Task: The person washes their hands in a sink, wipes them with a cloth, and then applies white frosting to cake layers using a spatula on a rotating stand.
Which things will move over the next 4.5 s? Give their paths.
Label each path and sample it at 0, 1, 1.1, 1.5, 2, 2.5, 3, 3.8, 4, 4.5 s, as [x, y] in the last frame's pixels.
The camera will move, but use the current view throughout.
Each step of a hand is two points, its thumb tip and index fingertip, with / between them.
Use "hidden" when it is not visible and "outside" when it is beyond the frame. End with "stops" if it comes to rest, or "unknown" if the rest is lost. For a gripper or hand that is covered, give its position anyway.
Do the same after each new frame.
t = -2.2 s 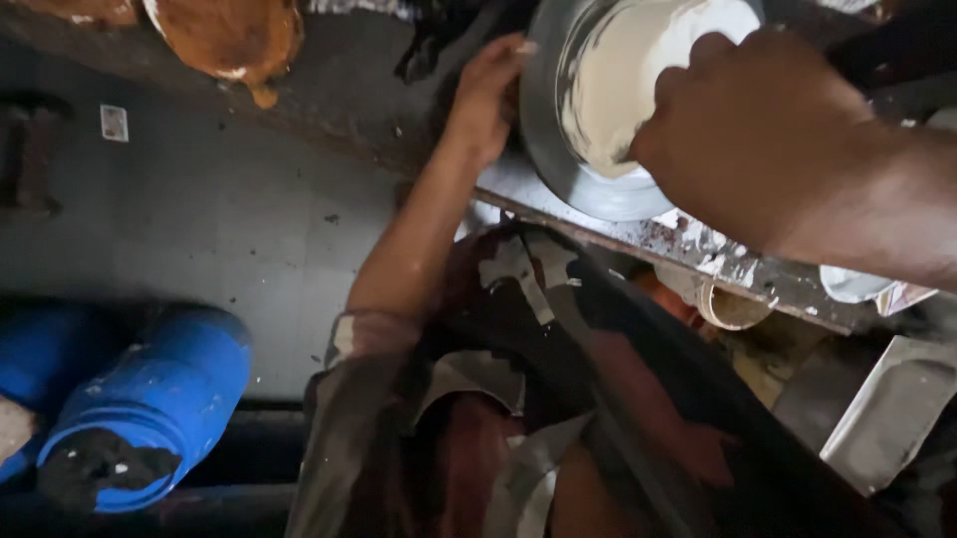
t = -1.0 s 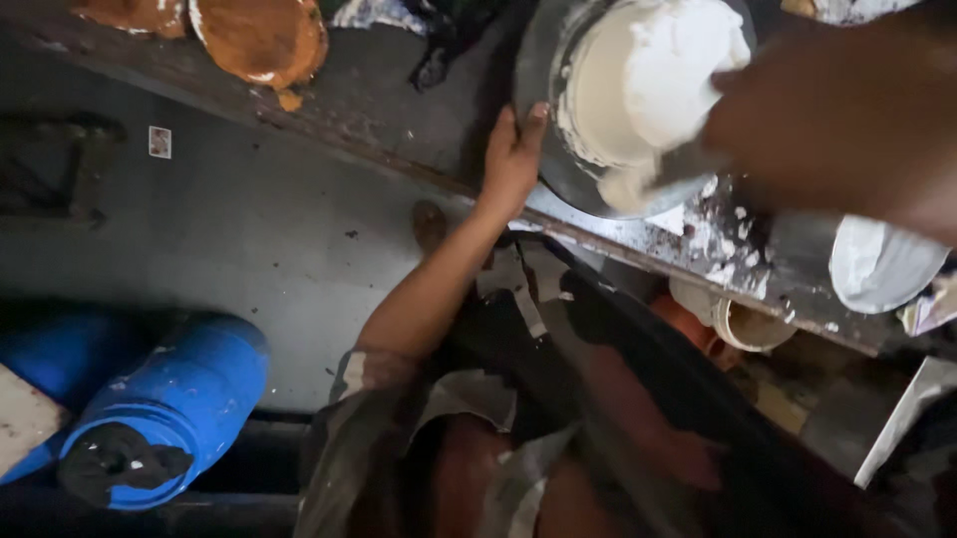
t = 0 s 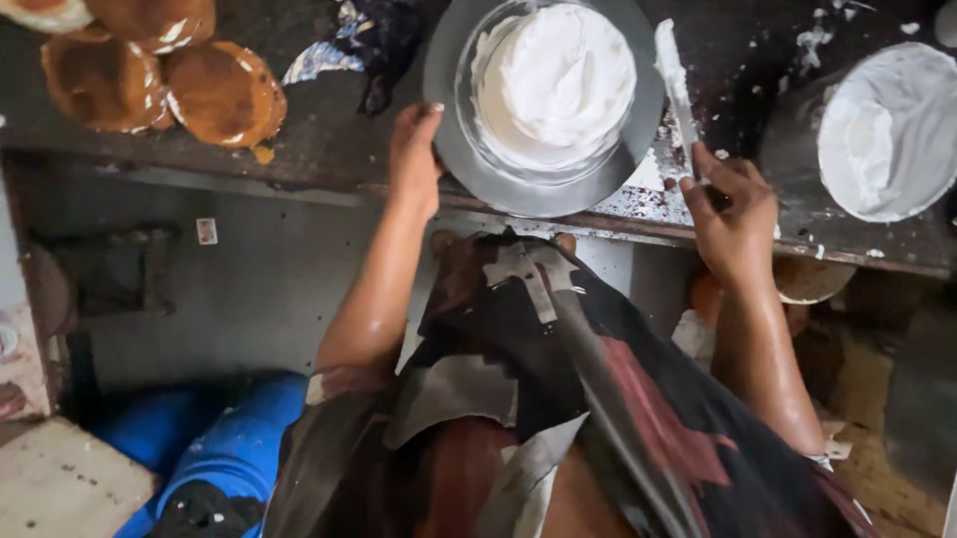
round grey turntable with white frosted cake: [544, 96] [511, 88] [517, 80] [532, 81] [509, 90] [514, 96] [517, 97] [523, 100] stops
long black-handled icing spatula: [688, 131] [694, 98] [666, 137] [654, 131] [617, 136] [645, 108] [635, 132] [605, 141] [612, 143] [585, 183]
left hand: [431, 111]/[433, 103] [422, 142]/[419, 139] [453, 156]/[449, 154] [406, 98]/[412, 99] [402, 62]/[385, 56] [403, 47]/[391, 49] unknown
right hand: [679, 181]/[693, 147] [672, 124]/[668, 91] [667, 144]/[660, 118] [644, 142]/[644, 110] [622, 151]/[628, 142] [634, 138]/[634, 120] [625, 162]/[617, 139] [630, 185]/[625, 147] [633, 185]/[628, 147] [630, 195]/[602, 179]

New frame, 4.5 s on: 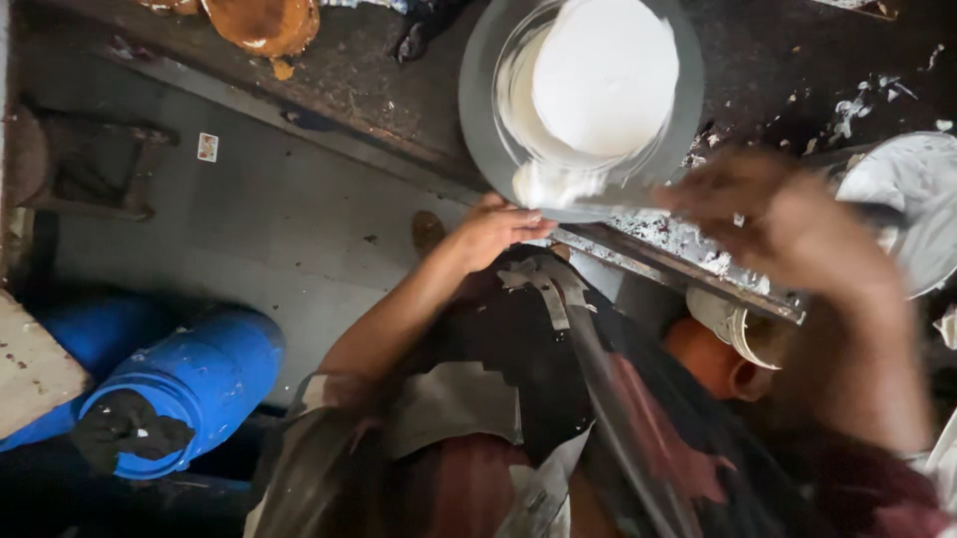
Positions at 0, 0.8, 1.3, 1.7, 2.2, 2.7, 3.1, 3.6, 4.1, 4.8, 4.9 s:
round grey turntable with white frosted cake: [582, 97] [582, 100] [590, 104] [591, 115] [591, 106] [610, 107] [564, 69] [539, 85] [544, 81] [536, 76] [508, 61]
long black-handled icing spatula: [643, 196] [372, 90] [352, 92] [350, 93] [469, 150] outside [920, 340] [840, 147] [735, 163] [883, 267] [764, 314]
left hand: [535, 209]/[548, 198] [426, 123]/[508, 127] [440, 123]/[518, 132] [418, 118]/[503, 115] [471, 119]/[504, 111] [502, 107]/[511, 98] [454, 32]/[479, 29] outside [515, 216]/[518, 207] [429, 92]/[418, 100] [396, 61]/[400, 67]
right hand: [689, 218]/[662, 195] [628, 147]/[631, 142] [619, 145]/[620, 138] [617, 148]/[610, 142] [666, 189]/[638, 176] [903, 339]/[893, 322] [831, 334]/[811, 325] [700, 158]/[727, 108] [636, 169]/[656, 125] [802, 296]/[841, 271] [705, 337]/[732, 311]

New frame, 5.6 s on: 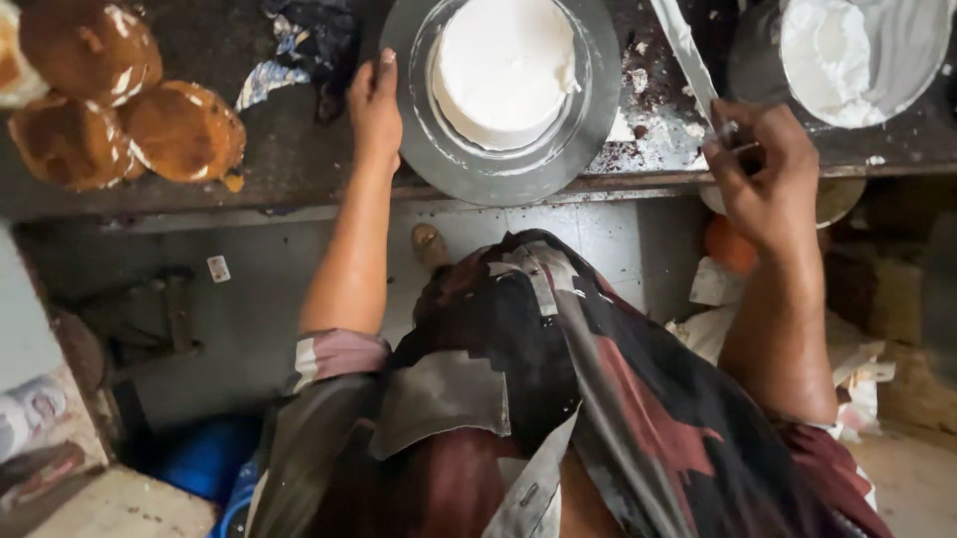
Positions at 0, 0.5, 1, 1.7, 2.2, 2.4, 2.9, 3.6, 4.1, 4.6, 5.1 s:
round grey turntable with white frosted cake: [499, 87] [520, 69] [483, 71] [499, 81] [498, 83] [496, 80] [491, 82] [504, 74] [508, 74] [514, 80] [546, 69]
long black-handled icing spatula: [700, 87] [797, 40] [862, 91] [890, 24] stops
white serrated triangular scraper: [619, 129] [619, 129] [619, 129] [684, 85] [674, 25] [631, 70] [624, 86] [621, 85] [629, 86] [629, 86] [758, 156]
left hand: [388, 55]/[397, 73] [413, 48]/[423, 55] [376, 44]/[381, 45] [392, 31]/[403, 41] [387, 95]/[373, 106] [478, 195]/[470, 203] [402, 173]/[393, 168] [381, 146]/[404, 168] [459, 182]/[463, 173] [499, 225]/[504, 231] [479, 191]/[478, 166]
right hand: [709, 147]/[723, 111] [753, 103]/[765, 57] [846, 18]/outside [655, 114]/[667, 100] [655, 97]/[654, 89] [603, 141]/[603, 107] [586, 157]/[590, 119] [580, 164]/[585, 120] [589, 165]/[595, 121] [588, 174]/[596, 130] [726, 218]/[712, 197]

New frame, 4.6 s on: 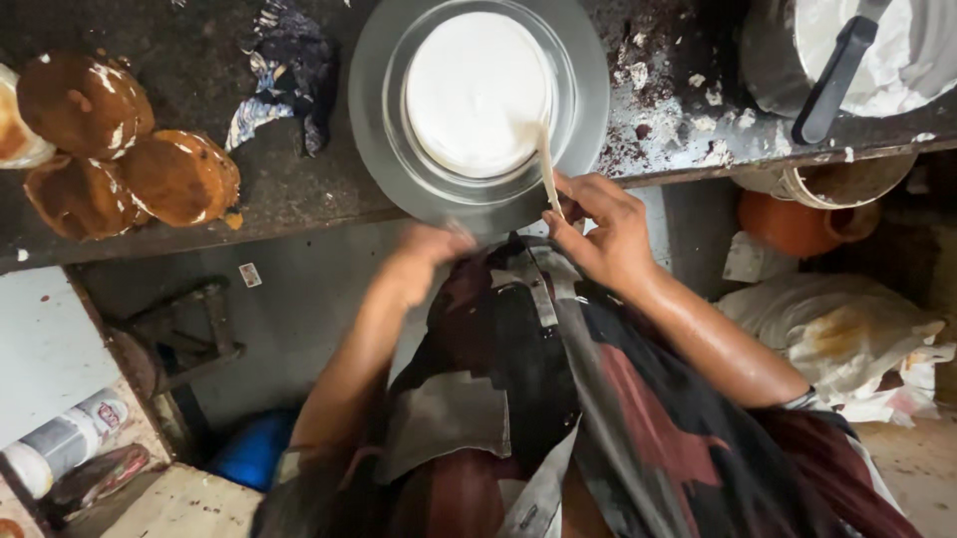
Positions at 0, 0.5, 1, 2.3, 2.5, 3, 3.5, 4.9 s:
round grey turntable with white frosted cake: [478, 108] [508, 96] [449, 93] [489, 91] stops
white serrated triangular scraper: [546, 164] [641, 228] [949, 126] [567, 135] [566, 139] stops
left hand: [475, 256]/[482, 258] [450, 225]/[447, 200] [468, 210]/[481, 210] [377, 160]/[381, 171] [509, 208]/[519, 196] [462, 209]/[474, 192] [502, 211]/[504, 196] [523, 207]/[512, 202]
right hand: [546, 215]/[551, 170] [693, 252]/[676, 232] [934, 175]/[937, 151] [573, 176]/[573, 144] [563, 187]/[568, 144] stops

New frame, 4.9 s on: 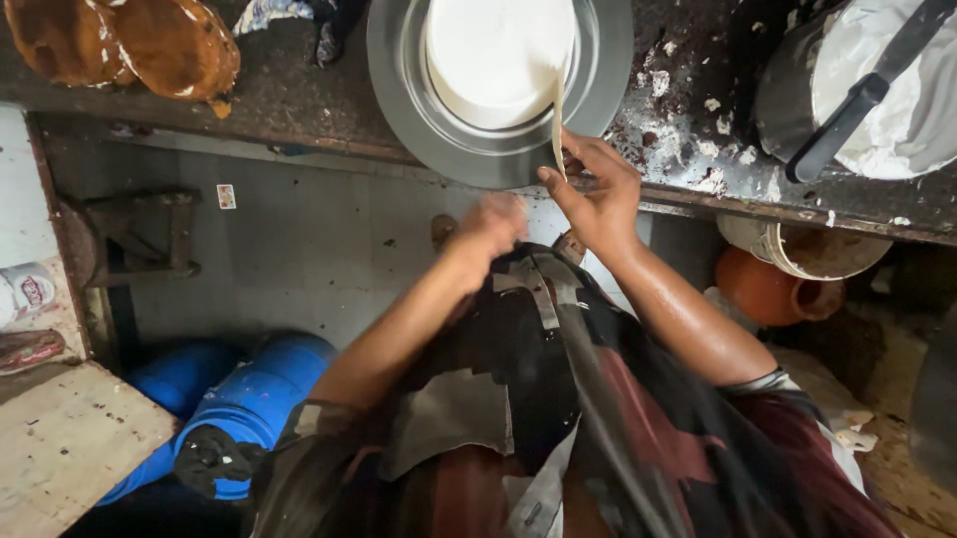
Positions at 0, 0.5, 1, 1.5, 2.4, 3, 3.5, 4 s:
round grey turntable with white frosted cake: [498, 63] [501, 58] [453, 26] [446, 45] [490, 47] [488, 53] [499, 56] [459, 38]
white serrated triangular scraper: [559, 123] [555, 151] [880, 157] [676, 217] [558, 98] [555, 112] [559, 120] [768, 180]
left hand: [506, 187]/[497, 181] [461, 203]/[462, 180] [404, 144]/[426, 128] [335, 55]/[335, 54] [362, 92]/[364, 90] [448, 159]/[462, 153] [471, 184]/[476, 172] [410, 166]/[418, 171]
right hand: [545, 173]/[559, 129] [561, 191]/[568, 154] [889, 221]/[897, 190] [702, 267]/[703, 232] [551, 152]/[560, 113] [552, 163]/[560, 126] [555, 168]/[562, 132] [785, 240]/[793, 211]

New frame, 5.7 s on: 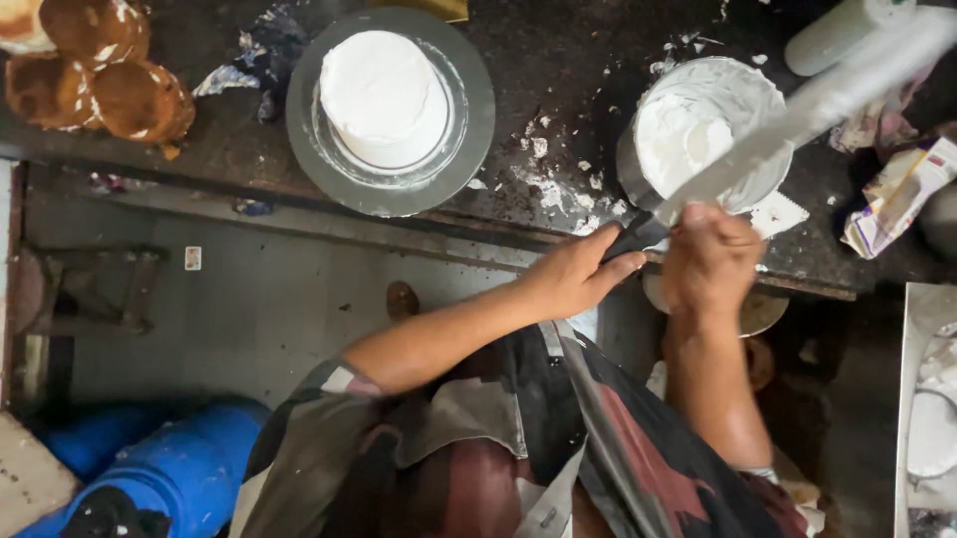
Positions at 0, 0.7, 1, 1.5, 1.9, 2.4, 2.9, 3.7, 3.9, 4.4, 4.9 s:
round grey turntable with white frosted cake: [390, 112] [390, 112] [390, 112] [390, 112] [390, 112] [390, 112] [390, 112] [442, 108] [446, 107] [418, 101] [418, 101]
long black-handled icing spatula: [755, 149] [666, 150] [771, 225] [628, 157] [627, 152] [650, 162] [707, 265] [550, 127] [532, 119] [591, 178] [618, 124]
left hand: [642, 261]/[636, 234] [564, 241]/[542, 249] [598, 293]/[569, 277] [532, 238]/[539, 249] [565, 241]/[550, 222] [555, 244]/[553, 263] [548, 287]/[541, 266] [438, 222]/[448, 219] [438, 222]/[449, 220] [533, 234]/[534, 220] [555, 240]/[546, 237]
right hand: [694, 210]/[690, 224] [624, 204]/[623, 201] [760, 218]/[760, 215] [707, 195]/[710, 176] [630, 218]/[660, 167] [622, 194]/[627, 175] [811, 217]/[802, 209] [566, 190]/[578, 146] [552, 186]/[559, 148] [595, 166]/[594, 168] [603, 193]/[628, 151]

